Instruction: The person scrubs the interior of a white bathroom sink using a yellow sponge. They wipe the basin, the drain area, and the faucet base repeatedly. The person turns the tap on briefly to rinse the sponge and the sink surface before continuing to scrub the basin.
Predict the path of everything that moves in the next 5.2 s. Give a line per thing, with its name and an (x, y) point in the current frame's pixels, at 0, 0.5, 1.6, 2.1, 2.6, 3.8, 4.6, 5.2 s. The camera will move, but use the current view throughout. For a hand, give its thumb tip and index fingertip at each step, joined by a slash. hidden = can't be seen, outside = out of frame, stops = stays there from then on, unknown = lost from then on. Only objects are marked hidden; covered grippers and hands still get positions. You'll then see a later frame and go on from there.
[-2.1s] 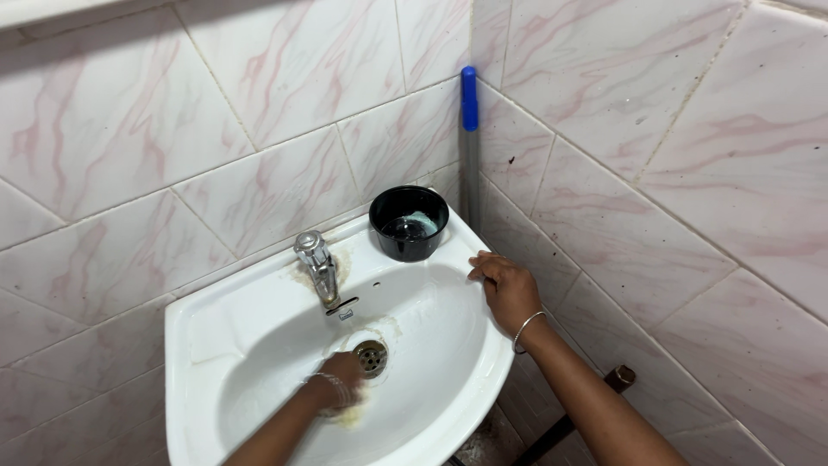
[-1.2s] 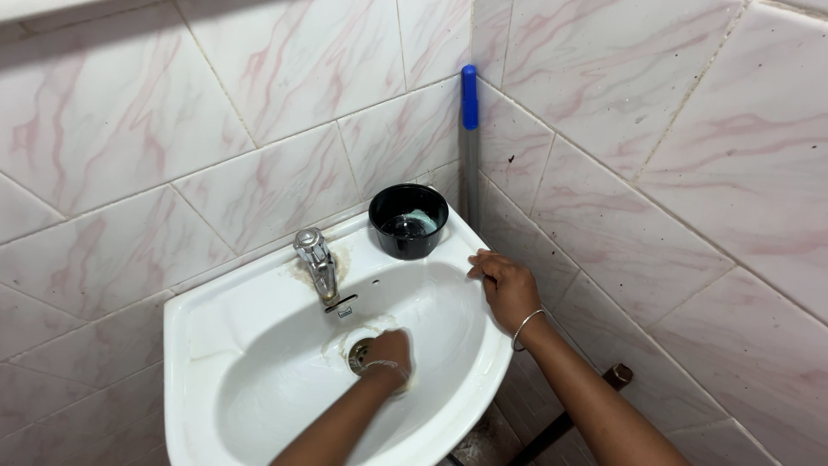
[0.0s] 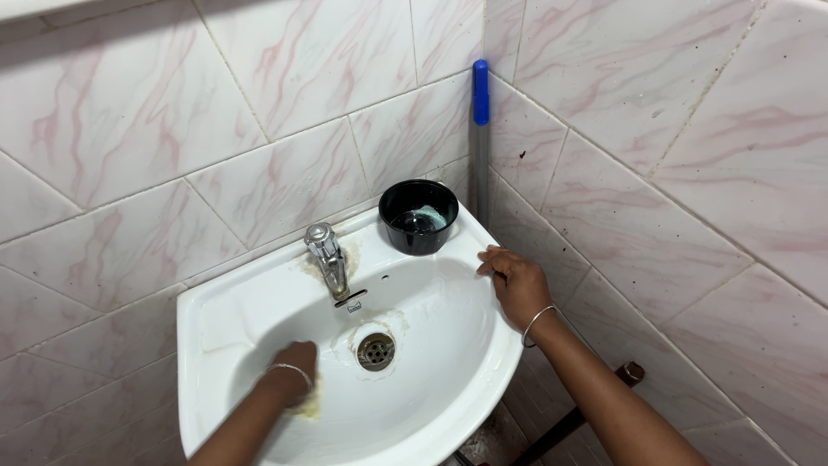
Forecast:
pale yellow sponge: (308, 403) (462, 343) (294, 421) (472, 351) (422, 393) (314, 429) (317, 428) (445, 384)
left hand: (312, 375)/(310, 364) (452, 345)/(458, 329) (300, 395)/(302, 384) (457, 350)/(456, 343) (423, 370)/(428, 359) (320, 414)/(319, 410) (325, 406)/(327, 400) (444, 376)/(447, 366)

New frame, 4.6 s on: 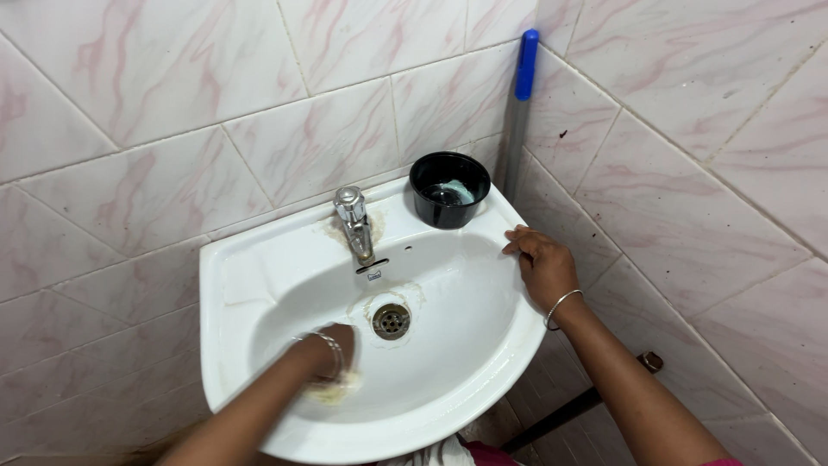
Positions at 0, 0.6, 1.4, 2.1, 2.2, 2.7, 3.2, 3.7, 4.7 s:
pale yellow sponge: (334, 390) (463, 357) (430, 367) (479, 324) (431, 350) (430, 355) (312, 375) (473, 335) (313, 378)
left hand: (342, 369)/(344, 364) (463, 349)/(466, 340) (435, 354)/(439, 344) (472, 319)/(474, 309) (427, 326)/(428, 321) (437, 338)/(421, 324) (319, 350)/(320, 337) (477, 330)/(480, 318) (332, 351)/(337, 337)

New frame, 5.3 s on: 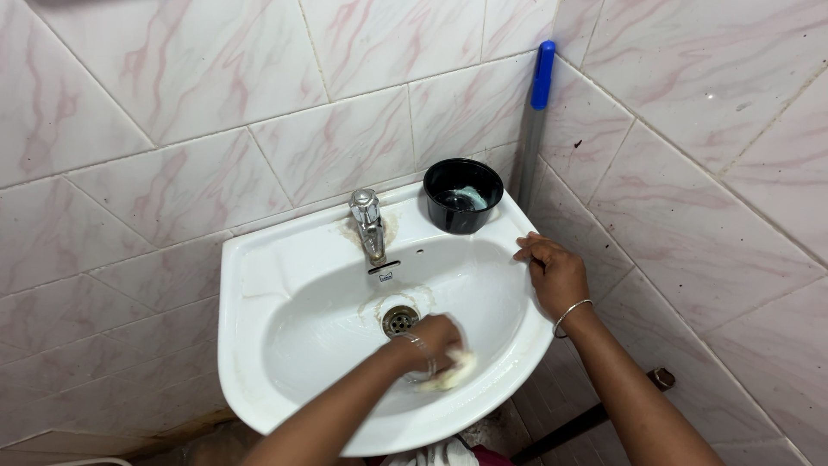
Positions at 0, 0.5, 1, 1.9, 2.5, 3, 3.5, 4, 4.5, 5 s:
pale yellow sponge: (452, 370) (389, 398) (303, 395) (492, 269) (491, 338) (492, 285) (495, 329) (515, 289) stops
left hand: (454, 359)/(453, 359) (393, 383)/(397, 378) (307, 380)/(309, 365) (487, 266)/(482, 255) (494, 337)/(502, 327) (492, 279)/(491, 266) (494, 332)/(504, 319) (510, 286)/(504, 273) stops

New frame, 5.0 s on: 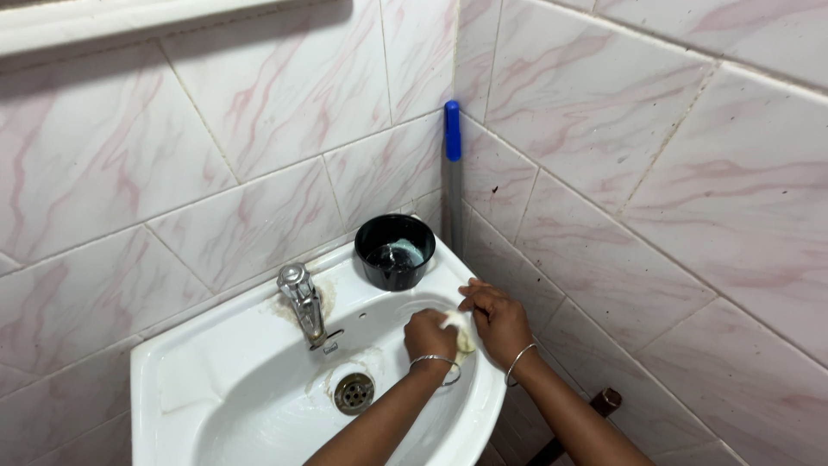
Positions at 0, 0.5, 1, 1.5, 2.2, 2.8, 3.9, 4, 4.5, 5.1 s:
pale yellow sponge: (461, 331) (455, 335) (452, 338) (446, 341) (451, 333) (435, 387) (426, 326) (430, 343) (395, 450) (407, 444)
left hand: (453, 328)/(445, 320) (446, 329)/(438, 321) (445, 330)/(436, 322) (441, 336)/(436, 323) (444, 337)/(453, 328) (428, 380)/(436, 385) (409, 332)/(426, 329) (414, 351)/(430, 348) (387, 444)/(396, 441) (387, 447)/(400, 440)

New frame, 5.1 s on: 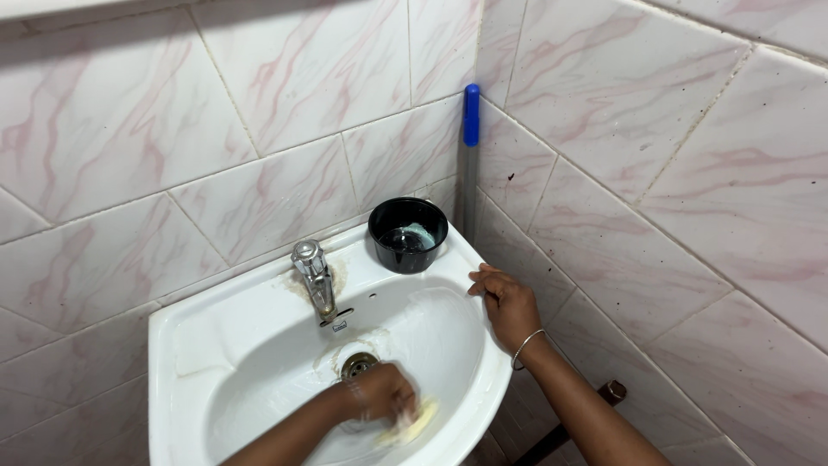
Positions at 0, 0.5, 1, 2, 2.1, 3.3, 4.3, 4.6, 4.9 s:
pale yellow sponge: (413, 422) (467, 369) (352, 453) (285, 455) (300, 454) (442, 320) (429, 370) (301, 438) (425, 370)
left hand: (394, 423)/(406, 417) (463, 370)/(466, 365) (325, 462)/(346, 454) (290, 461)/(302, 453) (297, 457)/(313, 449) (430, 326)/(443, 329) (414, 366)/(427, 374) (301, 432)/(308, 434) (415, 372)/(425, 374)
right hand: (488, 293)/(474, 293) (489, 289)/(475, 290) (488, 292)/(475, 294) (488, 292)/(474, 293) (488, 291)/(475, 293) (465, 303)/(466, 282) (470, 299)/(461, 296) (466, 319)/(461, 323) (463, 313)/(459, 315)

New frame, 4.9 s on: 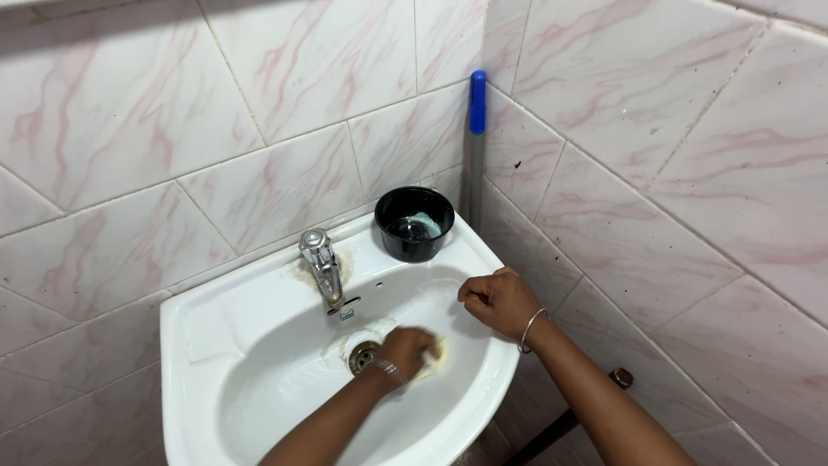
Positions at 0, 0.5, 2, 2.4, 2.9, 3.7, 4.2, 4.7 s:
pale yellow sponge: (433, 357) (318, 426) (456, 352) (328, 403) (473, 299) (450, 307) (434, 340) (301, 400)
left hand: (423, 359)/(433, 362) (328, 410)/(320, 406) (274, 414)/(275, 407) (309, 363)/(310, 355) (312, 367)/(303, 352) (284, 386)/(267, 344) (267, 375)/(248, 340) (255, 370)/(245, 342)
right hand: (471, 300)/(467, 302) (468, 299)/(465, 302) (465, 357)/(458, 358) (313, 427)/(339, 421) (471, 330)/(475, 317) (428, 367)/(433, 327) (425, 386)/(424, 349) (312, 425)/(306, 375)

